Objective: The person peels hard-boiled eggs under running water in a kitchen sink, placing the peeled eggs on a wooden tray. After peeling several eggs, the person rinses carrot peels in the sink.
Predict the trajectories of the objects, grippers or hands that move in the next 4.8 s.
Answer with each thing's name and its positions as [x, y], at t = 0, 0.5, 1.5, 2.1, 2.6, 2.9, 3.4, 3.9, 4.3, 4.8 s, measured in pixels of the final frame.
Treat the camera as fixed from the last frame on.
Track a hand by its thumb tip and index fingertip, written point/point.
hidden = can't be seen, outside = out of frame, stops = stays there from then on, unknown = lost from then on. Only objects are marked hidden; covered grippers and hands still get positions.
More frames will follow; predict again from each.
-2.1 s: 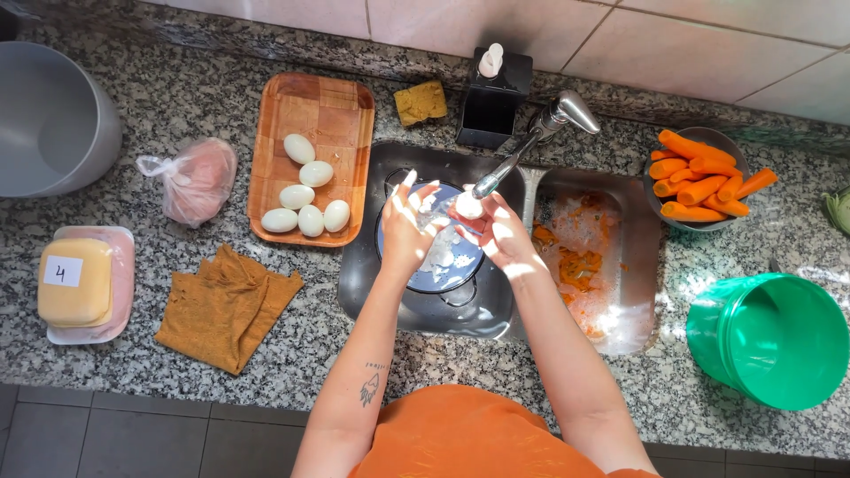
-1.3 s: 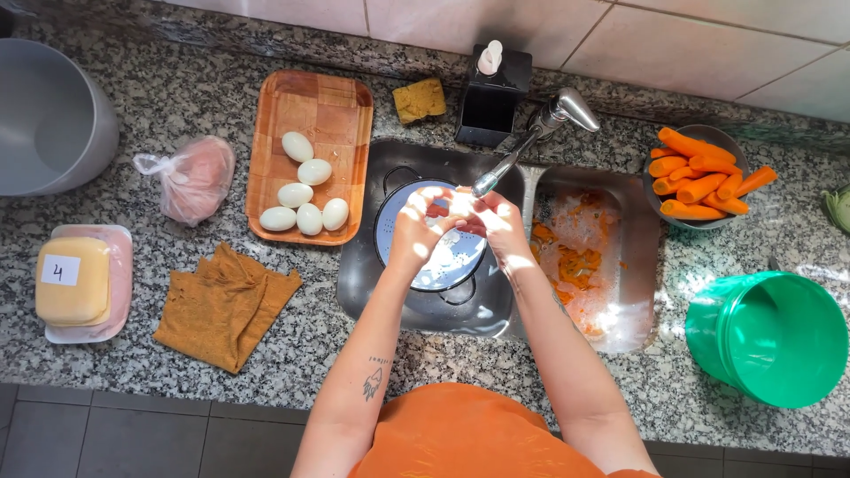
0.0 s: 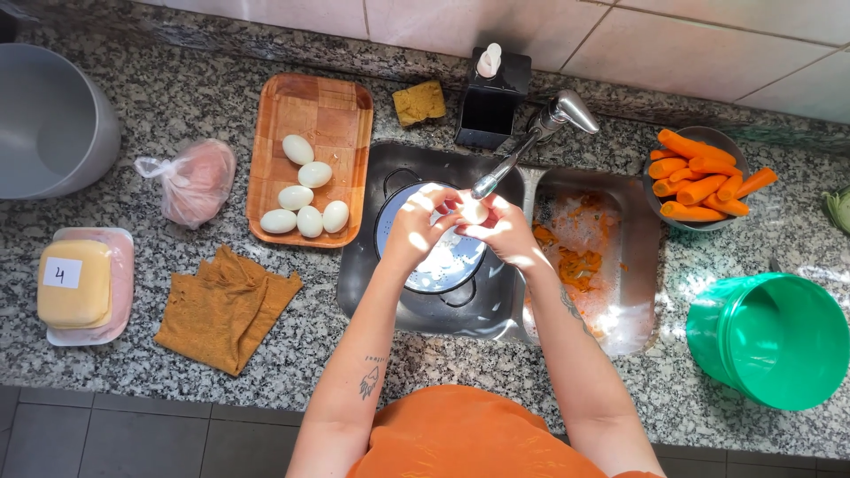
peeled hard-boiled egg: [473, 211] [472, 210] [486, 245] [347, 180] [320, 145] stops
left hand: [463, 216]/[461, 203] [459, 212]/[460, 205] [435, 253]/[429, 258] [394, 289]/[391, 284] [388, 277]/[386, 267] [393, 284]/[390, 283] [437, 233]/[436, 220] [582, 186]/[600, 124] [423, 280]/[426, 271] [424, 304]/[429, 297]
right hand: [459, 232]/[465, 197] [460, 232]/[462, 201] [474, 257]/[481, 230] [336, 199]/[333, 167] [473, 279]/[496, 265] [458, 271]/[462, 271] [469, 278]/[469, 279] [453, 278]/[462, 278] [504, 261]/[506, 245] [558, 203]/[562, 203]

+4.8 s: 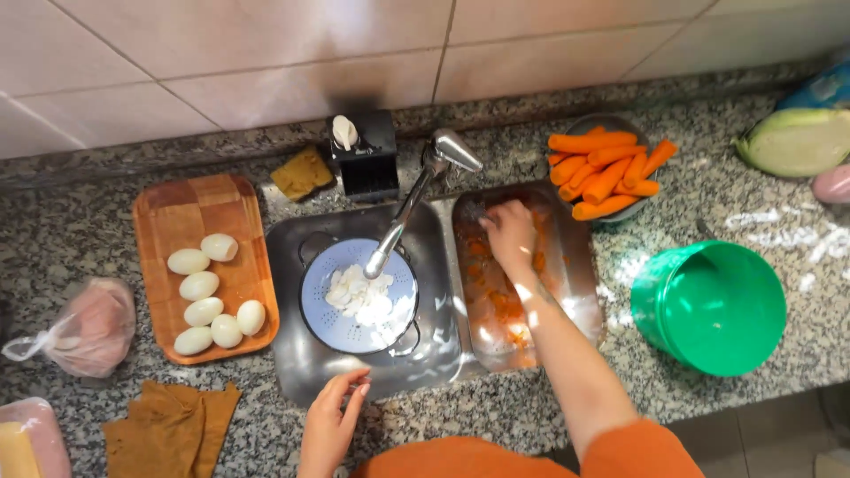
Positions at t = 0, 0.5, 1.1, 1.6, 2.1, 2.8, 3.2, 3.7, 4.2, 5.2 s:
large bunch of carrot peels: [502, 295] [502, 295] [502, 295] [502, 295] [502, 295] [518, 284] [520, 314] [515, 323] [510, 282] [366, 299]
round metal drain strainer: hidden [464, 280] [505, 274] [509, 260] [513, 273] stops
left hand: [363, 385]/[370, 371] [365, 406]/[377, 389] [365, 395]/[374, 381] [423, 372]/[425, 362] [414, 374]/[416, 364] [411, 376]/[414, 365] [396, 401]/[399, 385] [366, 409]/[374, 394] [376, 404]/[382, 388] [365, 332]/[360, 313]
right hand: [484, 218]/[489, 215] [489, 284]/[482, 288] [518, 271]/[516, 262] [513, 271]/[505, 265] [531, 239]/[533, 230] [485, 297]/[481, 276] [489, 359]/[500, 318] [500, 326]/[501, 311] [513, 285]/[503, 277] [480, 227]/[500, 212]

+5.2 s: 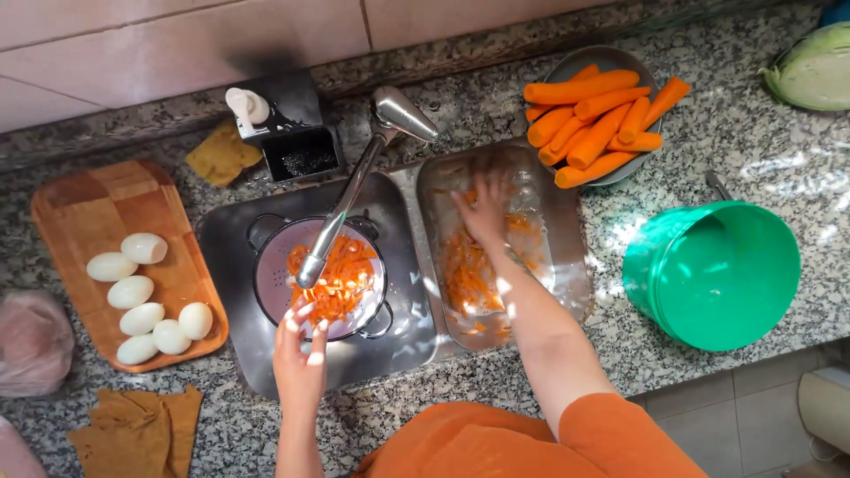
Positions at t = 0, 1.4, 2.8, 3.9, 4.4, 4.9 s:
small bunch of carrot peels: [471, 276] [471, 276] [471, 276] [471, 276] [489, 290] [483, 302]
left hand: [320, 328]/[314, 307] [355, 357]/[363, 339] [352, 356]/[362, 339] [347, 361]/[355, 344] [354, 363]/[363, 346] [356, 363]/[364, 345]
right hand: [453, 192]/[478, 170] [483, 221]/[475, 186] [505, 219]/[526, 197] [496, 257]/[484, 239] [456, 254]/[472, 237] [500, 244]/[491, 234]

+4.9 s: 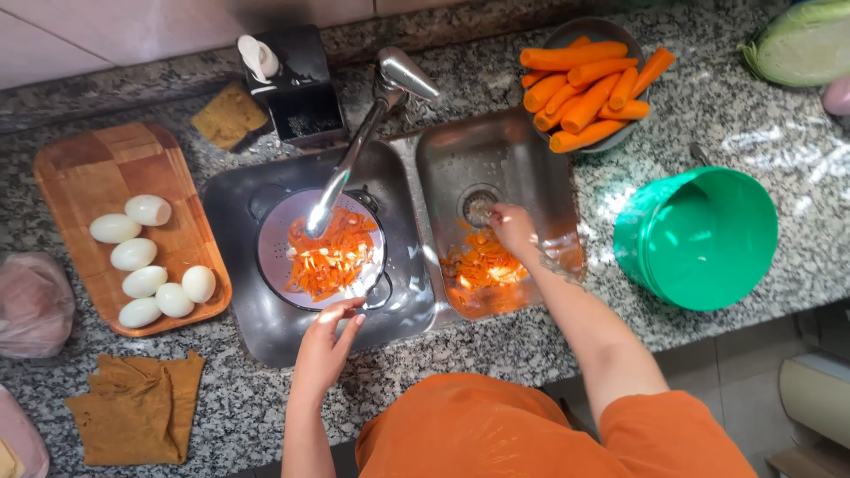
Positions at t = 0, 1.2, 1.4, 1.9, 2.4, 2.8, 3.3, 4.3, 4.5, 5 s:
small bunch of carrot peels: [486, 266] [486, 266] [486, 266] [485, 272] [479, 278] [475, 278] [457, 254] [341, 242] stops
left hand: [359, 317]/[366, 302] [353, 324]/[359, 311] [355, 322]/[364, 306] [351, 325]/[358, 309] [351, 333]/[357, 313] [334, 349]/[340, 329] [315, 357]/[322, 337] [304, 270]/[298, 251] [334, 276]/[326, 257] [355, 307]/[359, 292]
right hand: [495, 217]/[487, 209] [483, 232]/[492, 226] [472, 241]/[481, 219] [482, 254]/[493, 216] [451, 292]/[462, 260] [456, 243]/[471, 243] [451, 250]/[461, 232] [467, 194]/[462, 179] [441, 229]/[438, 197] [459, 222]/[469, 206]

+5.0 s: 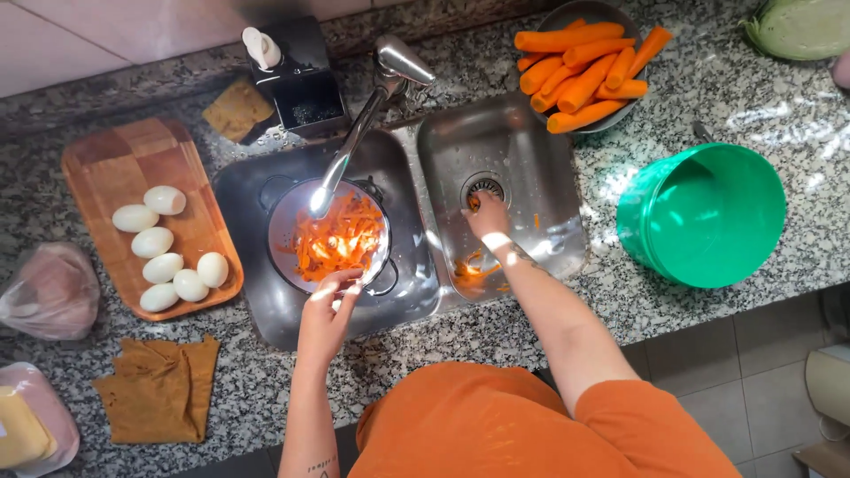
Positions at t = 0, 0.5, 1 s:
left hand: [357, 287]/[361, 273] [348, 290]/[353, 277] [346, 299]/[353, 288]
right hand: [463, 211]/[474, 195] [483, 229]/[506, 195] [460, 213]/[471, 192]

